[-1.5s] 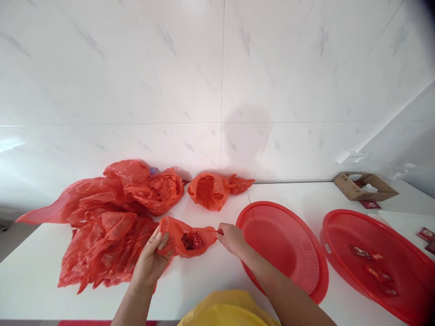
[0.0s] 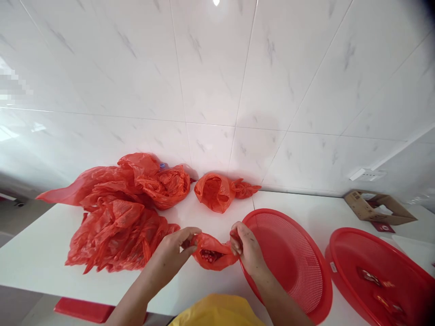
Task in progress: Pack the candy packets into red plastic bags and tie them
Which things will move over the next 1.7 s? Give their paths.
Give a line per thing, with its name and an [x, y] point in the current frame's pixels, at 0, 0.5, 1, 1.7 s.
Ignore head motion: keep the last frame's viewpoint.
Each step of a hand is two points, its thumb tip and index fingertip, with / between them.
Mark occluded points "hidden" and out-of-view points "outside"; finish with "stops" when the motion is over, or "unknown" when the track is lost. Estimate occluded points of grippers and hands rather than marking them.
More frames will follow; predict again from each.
red plastic bag: [214, 252] [213, 271] [215, 271] [219, 270]
left hand: [193, 244]/[201, 235] [207, 245]/[214, 242] [209, 250]/[215, 255] [209, 253]/[211, 255]
right hand: [237, 225]/[233, 237] [211, 238]/[216, 256] [221, 232]/[219, 253] [223, 249]/[217, 246]

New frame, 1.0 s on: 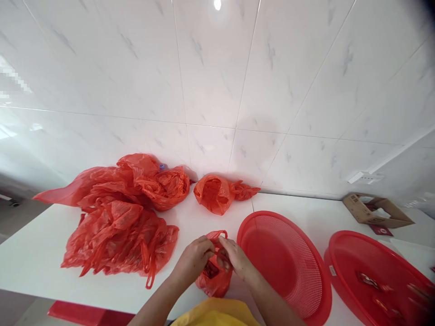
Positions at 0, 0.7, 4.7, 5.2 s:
right hand: [221, 235]/[219, 256] [223, 251]/[217, 248] unknown

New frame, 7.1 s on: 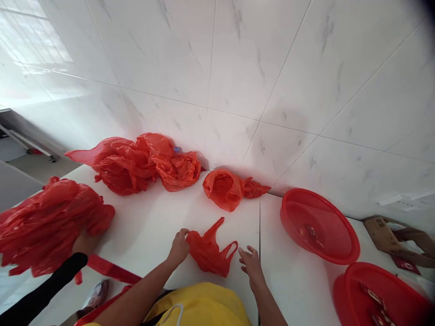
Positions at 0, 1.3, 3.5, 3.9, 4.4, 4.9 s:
red plastic bag: [209, 253] [226, 238] [229, 251] [225, 241] [224, 238] [222, 233]
left hand: [189, 243]/[191, 234] [217, 240]/[214, 237] [217, 230]/[215, 231] [207, 226]/[209, 227] [204, 225]/[207, 226] [201, 224]/[203, 226]
right hand: [242, 248]/[247, 248] [235, 242]/[229, 245] [225, 273]/[225, 254] [287, 228]/[286, 221] [274, 224]/[287, 214] unknown

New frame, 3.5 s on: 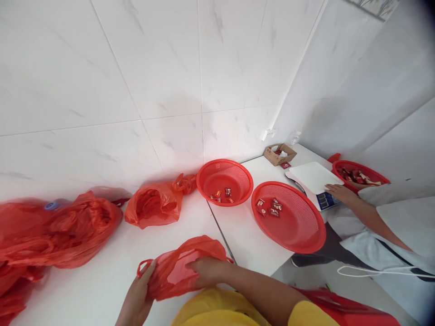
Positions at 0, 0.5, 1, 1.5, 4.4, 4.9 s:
red plastic bag: [185, 267] [178, 260] [176, 258] [173, 254] [168, 251] [167, 252]
handful of candy packets: [217, 197] [217, 197] [217, 197] hidden [166, 246] [166, 247]
handful of candy packets: [228, 193] [228, 193] hidden hidden hidden [210, 199]
left hand: [161, 261]/[160, 264] [150, 266]/[151, 267] [146, 269]/[149, 267] [142, 271]/[146, 271] [147, 265]/[150, 260] [145, 267]/[148, 263]
right hand: [190, 291]/[183, 272] [223, 200]/[220, 195] [217, 202]/[223, 186] unknown

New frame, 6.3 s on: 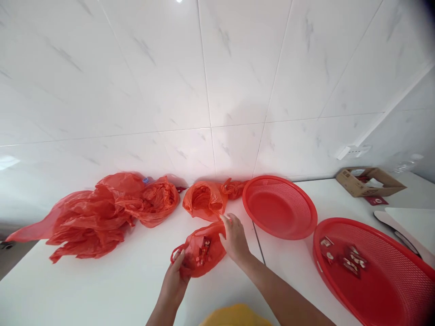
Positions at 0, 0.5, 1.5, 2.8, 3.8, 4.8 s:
red plastic bag: [204, 249] [202, 252] [200, 271] [212, 275] [216, 264] [181, 277]
left hand: [189, 251]/[189, 244] [184, 246]/[183, 243] [189, 249]/[186, 251] [199, 254]/[200, 256] [187, 289]/[190, 285] [166, 280]/[173, 278]
right hand: [225, 234]/[220, 218] [233, 235]/[232, 238] [205, 241]/[200, 236] [208, 247]/[203, 262] [234, 237]/[229, 238] unknown

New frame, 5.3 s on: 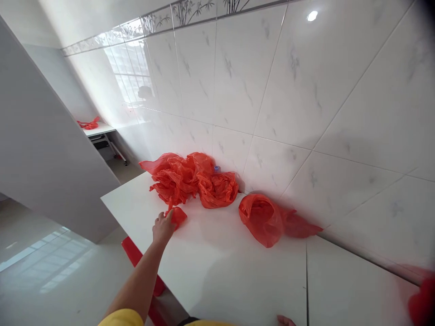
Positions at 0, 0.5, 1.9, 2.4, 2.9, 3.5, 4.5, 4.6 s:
red plastic bag for spare bags: [261, 218] [261, 218] [261, 218] [257, 241] [258, 221] [259, 201] stops
bunch of crumpled red plastic bags: hidden hidden hidden [256, 233] [294, 254] [308, 261] stops
red plastic bag: hidden hidden hidden hidden [336, 275] [272, 278] [261, 272] [264, 279]
left hand: [172, 223]/[173, 211] [203, 250]/[198, 238] [205, 243]/[198, 235] [248, 253]/[245, 226] unknown

